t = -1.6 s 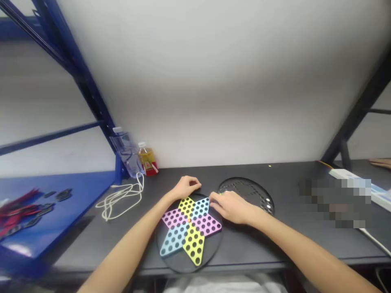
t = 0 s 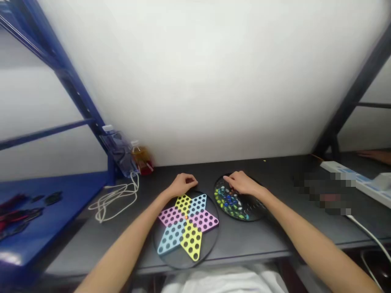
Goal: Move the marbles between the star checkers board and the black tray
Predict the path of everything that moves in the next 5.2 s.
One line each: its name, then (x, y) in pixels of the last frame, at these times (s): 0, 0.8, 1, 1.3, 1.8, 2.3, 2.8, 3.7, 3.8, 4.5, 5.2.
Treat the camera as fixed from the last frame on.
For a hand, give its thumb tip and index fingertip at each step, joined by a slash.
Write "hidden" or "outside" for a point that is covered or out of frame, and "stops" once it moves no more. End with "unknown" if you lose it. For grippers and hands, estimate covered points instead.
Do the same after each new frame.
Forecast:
star-shaped Chinese checkers board: (187, 226) (187, 226) (187, 226) (187, 226) (187, 226) (185, 225) (186, 226) (171, 176) (166, 153) (176, 182) (182, 198)
orange marble: (186, 216) (186, 216) (186, 216) (186, 216) (186, 216) (185, 217) (185, 218) (171, 174) hidden hidden hidden
left hand: (198, 182)/(197, 185) (198, 182)/(196, 185) (197, 182)/(196, 185) (197, 182)/(196, 185) (198, 182)/(196, 185) (189, 187)/(186, 189) (182, 192)/(180, 193) (161, 153)/(162, 155) (166, 143)/(165, 138) unknown
right hand: (224, 176)/(232, 188) (226, 177)/(232, 186) (226, 177)/(231, 187) (226, 176)/(229, 184) (228, 180)/(225, 185) (228, 177)/(229, 182) (228, 177)/(229, 180) (207, 170)/(205, 175) (201, 163)/(194, 170) (227, 168)/(226, 166) (235, 181)/(235, 179)

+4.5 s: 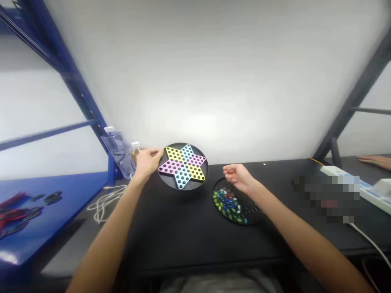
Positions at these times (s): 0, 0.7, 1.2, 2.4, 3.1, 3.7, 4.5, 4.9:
star-shaped Chinese checkers board: (176, 184) (182, 200) (186, 210) stops
right hand: (227, 171)/(225, 169) (235, 184)/(234, 182) (240, 191)/(236, 187) (249, 172)/(245, 170) (251, 172)/(246, 170) (250, 172)/(246, 170) (226, 186)/(222, 189) (224, 186)/(225, 188)

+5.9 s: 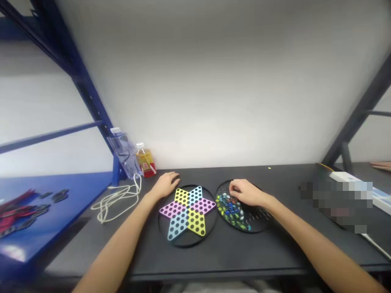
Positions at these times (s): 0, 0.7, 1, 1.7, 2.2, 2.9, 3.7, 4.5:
handful of dark red marbles: (237, 192) (242, 186) (241, 194) (239, 191) (245, 187) (238, 196) (238, 190) (247, 187)
right hand: (232, 192)/(233, 193) (236, 189)/(239, 190) (237, 199)/(237, 199) (230, 196)/(236, 198) (238, 177)/(239, 185) (231, 203)/(233, 203) (228, 191)/(237, 197) (238, 184)/(237, 186)

